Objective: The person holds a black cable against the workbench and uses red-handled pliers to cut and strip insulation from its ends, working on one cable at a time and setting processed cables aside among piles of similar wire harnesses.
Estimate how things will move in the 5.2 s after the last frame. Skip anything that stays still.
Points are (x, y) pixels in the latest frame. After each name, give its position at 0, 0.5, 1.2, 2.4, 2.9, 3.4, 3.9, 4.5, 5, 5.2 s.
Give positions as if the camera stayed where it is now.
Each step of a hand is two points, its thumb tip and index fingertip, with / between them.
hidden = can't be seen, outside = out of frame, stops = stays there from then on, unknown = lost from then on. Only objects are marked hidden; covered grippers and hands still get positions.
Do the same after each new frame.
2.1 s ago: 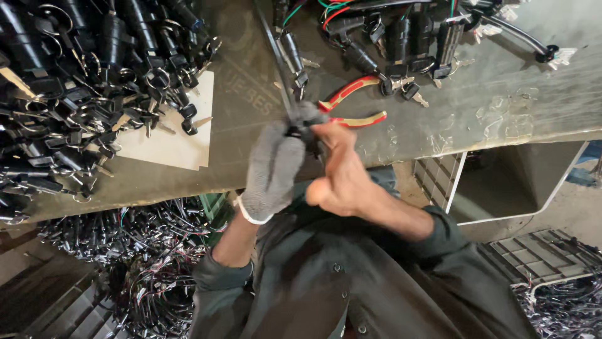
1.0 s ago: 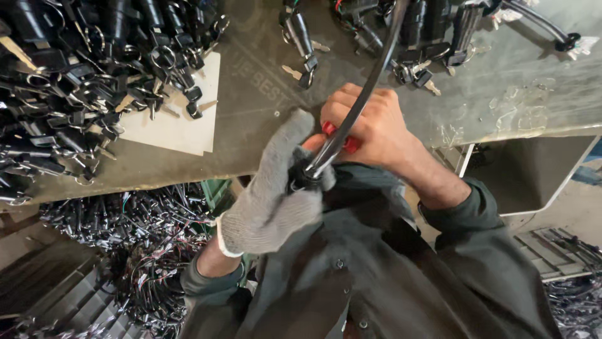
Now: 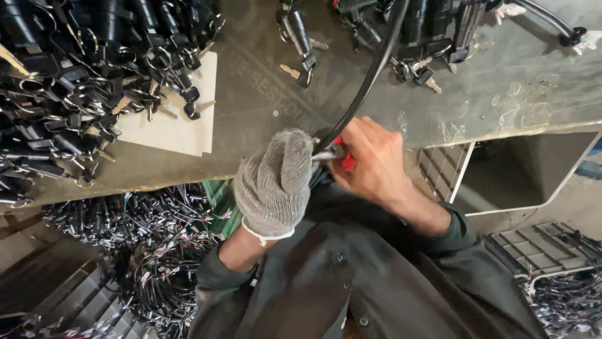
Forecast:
red and yellow handled pliers: (344, 155) (338, 151) (345, 149) (327, 95) (327, 95) (336, 97) stops
black ignition switch with cable: (322, 144) (340, 173) (330, 164) hidden hidden hidden hidden hidden hidden hidden
black ignition switch with cable: hidden hidden hidden hidden hidden hidden hidden (352, 138) (367, 166) (290, 193)
left hand: (306, 150)/(297, 130) (332, 205)/(334, 146) (321, 197)/(311, 139) (109, 91)/outside (269, 128)/(242, 107) (275, 129)/(264, 112) (281, 143)/(269, 123) (338, 198)/(334, 174) (339, 208)/(346, 181) (267, 196)/(293, 175)
right hand: (330, 160)/(335, 133) (297, 153)/(323, 140) (323, 141)/(329, 124) (299, 109)/(325, 68) (305, 103)/(331, 69) (353, 106)/(385, 105) unknown

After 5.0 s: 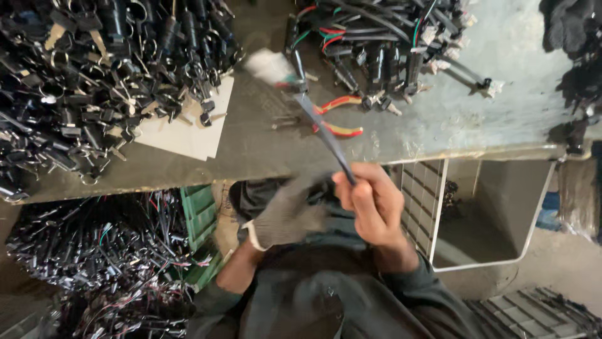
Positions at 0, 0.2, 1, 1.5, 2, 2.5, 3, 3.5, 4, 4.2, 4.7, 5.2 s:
red and yellow handled pliers: (327, 119) (327, 119) (327, 119) (327, 119) (327, 119) (327, 119) (327, 119) (327, 119) (332, 124) (358, 140) (326, 153) (326, 157)
black ignition switch with cable: (348, 174) (284, 191) (391, 209) (307, 151) (302, 168) (307, 153) (306, 165) (314, 141) (299, 138) (308, 147) (308, 156) (305, 161)
left hand: (325, 214)/(330, 191) (268, 174)/(289, 162) (372, 220)/(375, 219) (303, 154)/(303, 137) (313, 177)/(301, 159) (318, 163)/(311, 143) (324, 188)/(333, 165) (313, 157)/(316, 132) (287, 153)/(296, 144) (292, 162)/(306, 146) (301, 171)/(298, 128) (313, 179)/(288, 140)
right hand: (348, 191)/(335, 180) (305, 205)/(308, 191) (490, 152)/(444, 183) (323, 164)/(313, 149) (320, 171)/(316, 152) (324, 166)/(316, 158) (329, 187)/(304, 171) (320, 164)/(326, 141) (322, 144)/(337, 118) (336, 149)/(334, 134) (302, 156)/(326, 143) (313, 162)/(326, 148)

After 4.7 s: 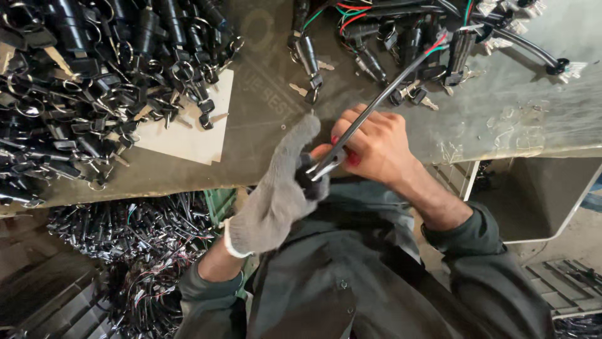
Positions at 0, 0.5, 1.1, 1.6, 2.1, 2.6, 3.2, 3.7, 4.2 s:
red and yellow handled pliers: (343, 153) (344, 157) (344, 167) (345, 165) (340, 135) (338, 118) (346, 116) stops
black ignition switch with cable: (322, 165) (319, 162) (328, 144) (337, 179) (272, 165) hidden hidden hidden hidden
black ignition switch with cable: hidden hidden hidden hidden hidden hidden outside outside (343, 150)
left hand: (312, 187)/(310, 128) (328, 181)/(299, 140) (311, 162)/(303, 134) (329, 203)/(337, 149) (282, 158)/(246, 112) (70, 99)/outside (289, 145)/(265, 125) (303, 154)/(280, 125) (325, 174)/(341, 168)
right hand: (316, 151)/(345, 138) (329, 156)/(344, 143) (332, 172)/(347, 154) (310, 163)/(341, 147) (334, 141)/(344, 118) (311, 128)/(340, 93) outside (418, 28)/(410, 26) (360, 138)/(336, 142)

